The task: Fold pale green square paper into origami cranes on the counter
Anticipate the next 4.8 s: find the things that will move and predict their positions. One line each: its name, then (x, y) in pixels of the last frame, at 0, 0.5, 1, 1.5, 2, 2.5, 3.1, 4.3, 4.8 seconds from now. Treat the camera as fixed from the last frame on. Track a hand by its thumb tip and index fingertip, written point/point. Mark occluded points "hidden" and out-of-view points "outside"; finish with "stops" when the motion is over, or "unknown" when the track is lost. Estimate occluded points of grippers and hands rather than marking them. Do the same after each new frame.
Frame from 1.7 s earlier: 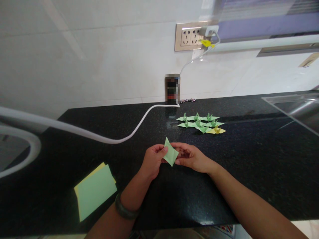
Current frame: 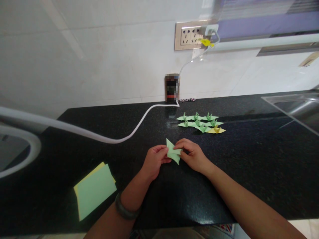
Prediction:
left hand: (169, 148)/(171, 148) (172, 149)/(175, 148) (170, 146)/(175, 147) (172, 148)/(175, 150) (172, 149)/(177, 152) (170, 147)/(177, 155) (171, 148)/(177, 151) (176, 153)/(178, 149) (174, 153)/(180, 153)

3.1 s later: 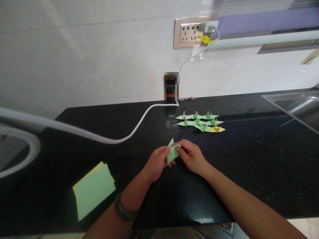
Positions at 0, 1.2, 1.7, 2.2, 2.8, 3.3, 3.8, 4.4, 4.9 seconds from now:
left hand: (170, 147)/(176, 150) (176, 152)/(177, 149) (173, 152)/(179, 153) (173, 151)/(179, 153) (174, 151)/(180, 153) (172, 149)/(178, 151) (170, 146)/(175, 150) (174, 151)/(175, 154) (174, 150)/(175, 152)

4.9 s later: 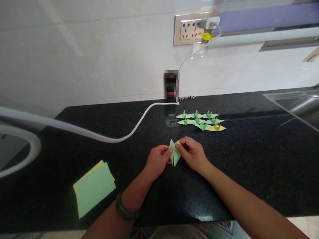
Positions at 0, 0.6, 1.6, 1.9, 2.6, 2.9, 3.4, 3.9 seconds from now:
partly folded pale green paper: (175, 153) (173, 150) (171, 148) (170, 149) (172, 151) (172, 154) (174, 157) (171, 159)
left hand: (174, 149)/(175, 150) (172, 149)/(174, 146) (170, 148)/(171, 145) (169, 146)/(171, 144) (174, 149)/(174, 146) (173, 150)/(175, 150) (175, 153)/(178, 154) (174, 155)/(175, 158)

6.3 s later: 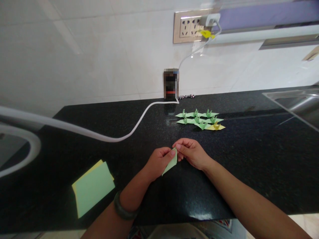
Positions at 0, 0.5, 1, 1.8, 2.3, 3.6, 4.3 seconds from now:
partly folded pale green paper: (171, 161) (171, 160) (171, 159) (172, 161) (171, 161) (168, 145) (174, 146)
left hand: (177, 151)/(180, 159) (175, 151)/(176, 159) (174, 151)/(174, 158) (175, 153)/(175, 160) (177, 152)/(176, 160) (171, 148)/(164, 135) (173, 150)/(174, 151)
right hand: (178, 146)/(174, 147) (177, 147)/(175, 146) (176, 145)/(173, 146) (174, 148)/(175, 151) (175, 150)/(171, 148) (173, 151)/(174, 153) (177, 145)/(177, 145)

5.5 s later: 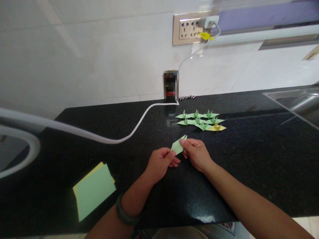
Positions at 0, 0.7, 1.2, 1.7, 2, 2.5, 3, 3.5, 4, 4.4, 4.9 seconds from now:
partly folded pale green paper: (178, 146) (176, 148) (176, 151) (174, 149) (174, 152) (176, 156) (178, 156) (178, 147) (175, 150) stops
left hand: (177, 152)/(177, 156) (178, 155)/(178, 154) (175, 151)/(178, 161) (176, 152)/(176, 160) (176, 151)/(178, 159) (179, 156)/(181, 163) (181, 157)/(183, 164) (178, 156)/(180, 158) (173, 152)/(174, 150) (176, 153)/(175, 150) (178, 157)/(177, 158)
right hand: (182, 141)/(185, 152) (179, 144)/(178, 151) (177, 147)/(177, 155) (176, 148)/(176, 150) (177, 149)/(177, 150) (190, 140)/(187, 140) (188, 140)/(181, 142) (180, 150)/(179, 153) (177, 152)/(179, 157) (176, 152)/(178, 154) (181, 145)/(182, 148)

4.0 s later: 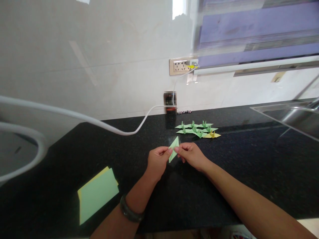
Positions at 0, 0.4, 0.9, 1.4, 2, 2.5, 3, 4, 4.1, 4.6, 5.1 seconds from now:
partly folded pale green paper: (174, 149) (173, 152) (174, 151) (168, 147) (169, 148) (169, 148) (170, 148) (175, 148) (174, 148) (172, 147) (170, 150)
left hand: (173, 150)/(173, 150) (175, 151)/(175, 151) (177, 155)/(177, 158) (172, 149)/(172, 149) (170, 147)/(174, 151) (170, 147)/(172, 151) (172, 149)/(174, 151) (173, 155)/(176, 157) (173, 155)/(176, 158) (172, 155)/(175, 156) (172, 152)/(175, 152)
right hand: (176, 149)/(178, 156) (175, 150)/(177, 153) (179, 144)/(180, 148) (175, 150)/(175, 151) (175, 151)/(174, 153) (175, 151)/(174, 152) (175, 152)/(175, 154) (177, 154)/(180, 159) (177, 154)/(180, 159) (178, 155)/(176, 156) (176, 149)/(176, 150)

